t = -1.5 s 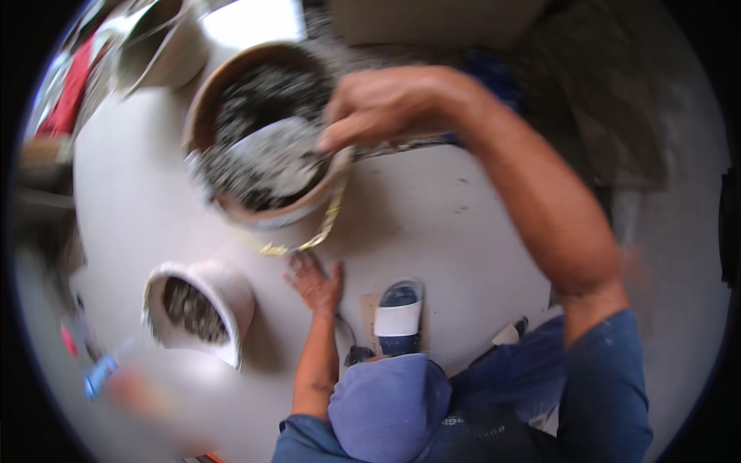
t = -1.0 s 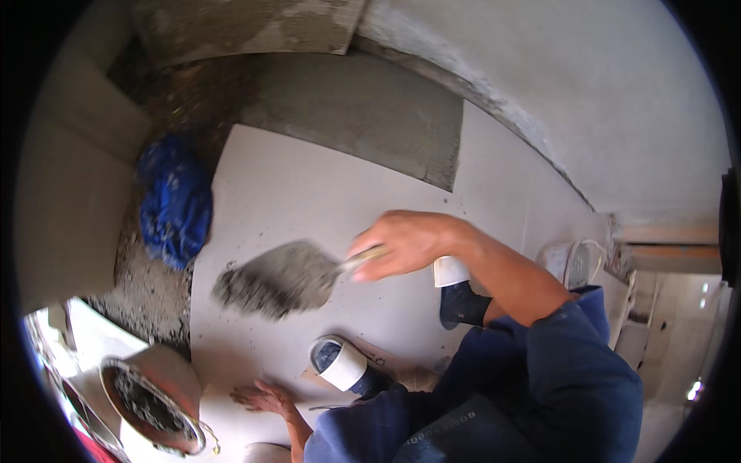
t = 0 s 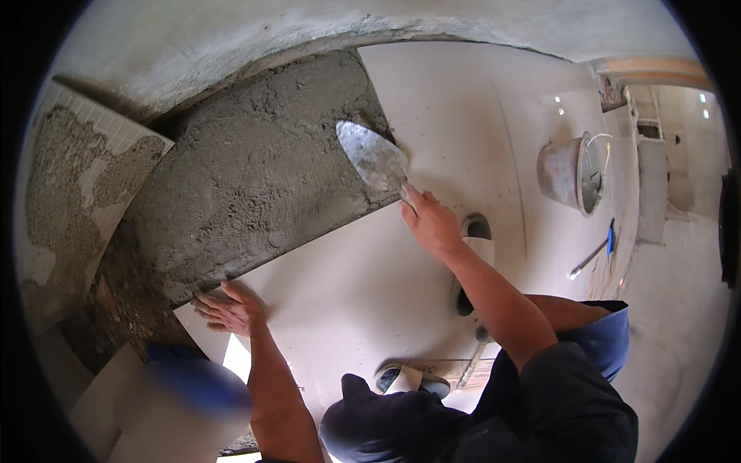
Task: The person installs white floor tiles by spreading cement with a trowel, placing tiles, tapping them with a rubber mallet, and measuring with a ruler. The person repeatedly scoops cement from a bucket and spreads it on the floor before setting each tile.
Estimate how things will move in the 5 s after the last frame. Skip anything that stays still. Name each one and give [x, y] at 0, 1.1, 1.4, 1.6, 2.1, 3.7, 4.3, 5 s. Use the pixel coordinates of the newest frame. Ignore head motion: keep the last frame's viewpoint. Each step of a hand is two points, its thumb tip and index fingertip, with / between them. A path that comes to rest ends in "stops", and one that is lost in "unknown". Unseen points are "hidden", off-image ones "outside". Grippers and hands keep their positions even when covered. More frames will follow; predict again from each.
steel trowel with wooden handle: [387, 171] [409, 210] [412, 218] [406, 193] [437, 219] [413, 176] [427, 176] [365, 173]
right hand: [404, 209]/[409, 190] [413, 228]/[418, 231] [422, 244]/[430, 236] [424, 221]/[431, 216] [450, 240]/[451, 249] [429, 176]/[447, 190] [455, 172]/[472, 171] [389, 154]/[399, 143]

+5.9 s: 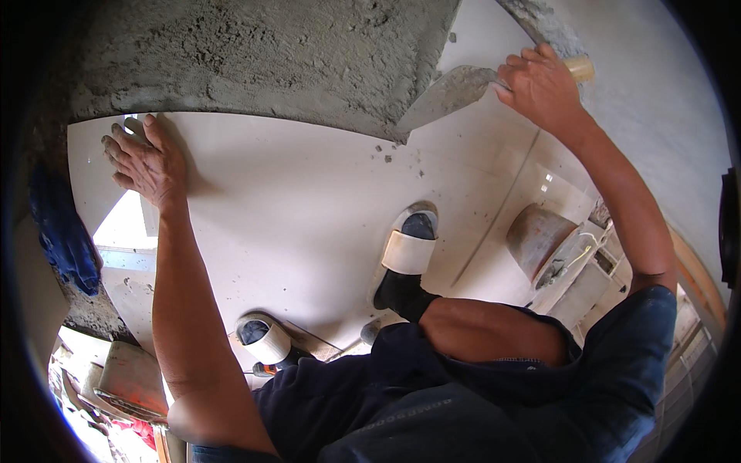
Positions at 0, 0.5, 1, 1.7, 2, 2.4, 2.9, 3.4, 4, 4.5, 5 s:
steel trowel with wooden handle: [469, 88] [441, 31] [424, 105] [308, 3] [351, 8] outside [276, 69] [102, 414] [116, 395] [82, 376] hidden
right hand: [503, 88]/[513, 83] [476, 22]/[489, 21] [427, 123]/[417, 144] [287, 27]/[299, 39] [373, 37]/[390, 46] [287, 9]/[288, 34] [291, 126]/[328, 101] [105, 420]/[94, 415] [109, 398]/[102, 387] [101, 388]/[86, 362] [46, 159]/[64, 141]

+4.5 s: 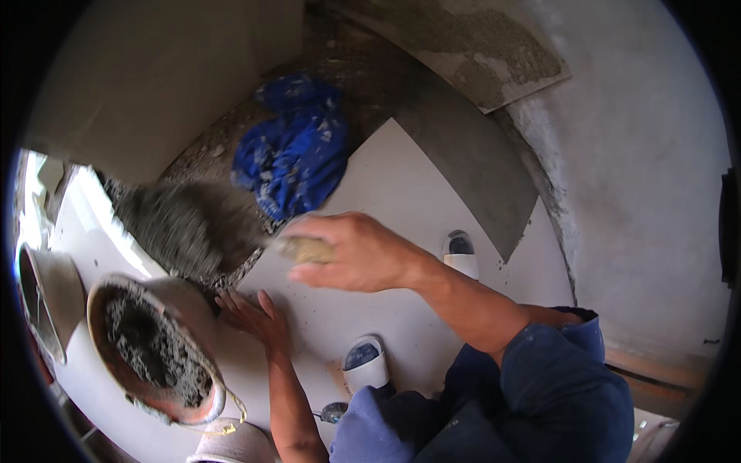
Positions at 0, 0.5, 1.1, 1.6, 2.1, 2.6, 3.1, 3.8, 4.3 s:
steel trowel with wooden handle: [232, 235] [407, 104] [448, 106] [449, 132] [436, 134] [458, 109] [453, 113] [151, 223] [155, 357]
left hand: [260, 294]/[229, 290] [258, 267]/[226, 264] unknown
right hand: [298, 272]/[293, 235] [414, 122]/[407, 128] [463, 125]/[463, 116] [458, 140]/[456, 158] [456, 144]/[467, 147] [465, 120]/[475, 134] [471, 129]/[483, 130] [210, 202]/[195, 169] [166, 349]/[167, 330]

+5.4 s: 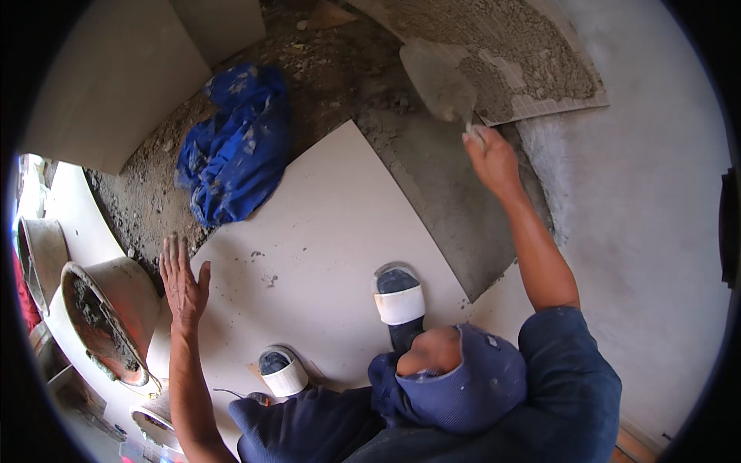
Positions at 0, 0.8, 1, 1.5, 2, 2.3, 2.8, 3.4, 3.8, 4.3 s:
steel trowel with wooden handle: [450, 96] [437, 153] [410, 144] [411, 161] [411, 162] [408, 145] [401, 144] [421, 135] [455, 129] [418, 119]
left hand: [205, 265]/[182, 239] [299, 204]/[262, 188] stops
right hand: [466, 138]/[475, 131] [454, 158]/[450, 176] [427, 142]/[421, 161] [426, 166]/[435, 181] [423, 161]/[424, 182] [426, 162]/[430, 174] [425, 163]/[438, 163] [453, 144]/[464, 143] [467, 143]/[469, 158] [424, 138]/[430, 147]

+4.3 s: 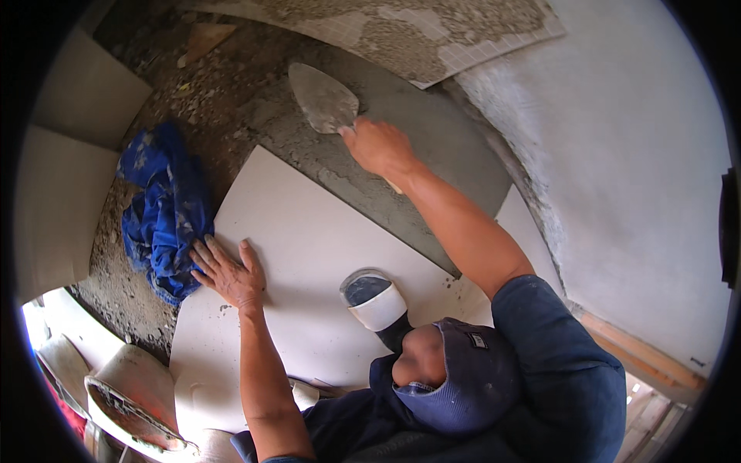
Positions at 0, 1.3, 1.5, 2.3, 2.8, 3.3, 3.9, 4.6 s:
steel trowel with wooden handle: [336, 111] [376, 164] [336, 155] [431, 183] [434, 238] [477, 286] [474, 260] [509, 316]
left hand: [242, 242]/[204, 237] [177, 300]/[153, 280] [167, 278]/[145, 250] [226, 190]/[224, 166] [285, 132]/[282, 130] [283, 133]/[275, 125] [253, 169]/[243, 154] [170, 160]/[167, 139]
right hand: [347, 132]/[360, 136] [374, 197]/[379, 198] [345, 209]/[352, 207] [429, 223]/[433, 224] [445, 288]/[452, 281] [470, 309]/[462, 312] [475, 280]/[466, 280] [487, 343]/[487, 343]

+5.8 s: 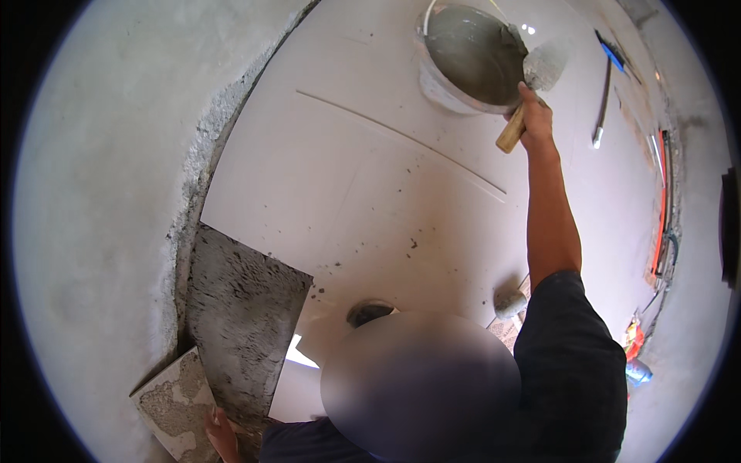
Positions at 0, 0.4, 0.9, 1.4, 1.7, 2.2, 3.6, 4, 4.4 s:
steel trowel with wooden handle: [537, 79] [507, 87] [481, 84] [461, 78] [472, 71] [476, 68] [266, 306] [423, 73] [455, 76]
left hand: [218, 411]/[211, 412] [223, 397]/[215, 398] [225, 393]/[220, 393] [223, 388]/[221, 387] [224, 386]/[225, 384] [223, 389]/[220, 388] [228, 417]/[230, 410] [226, 399]/[225, 397] [229, 402]/[229, 394]
right hand: [520, 82]/[517, 90] [489, 107]/[487, 119] [485, 90]/[490, 88] [485, 93]/[494, 105] [495, 92]/[496, 100] [499, 90]/[500, 98] [291, 313]/[303, 309] [452, 112]/[447, 104] [473, 88]/[475, 89]

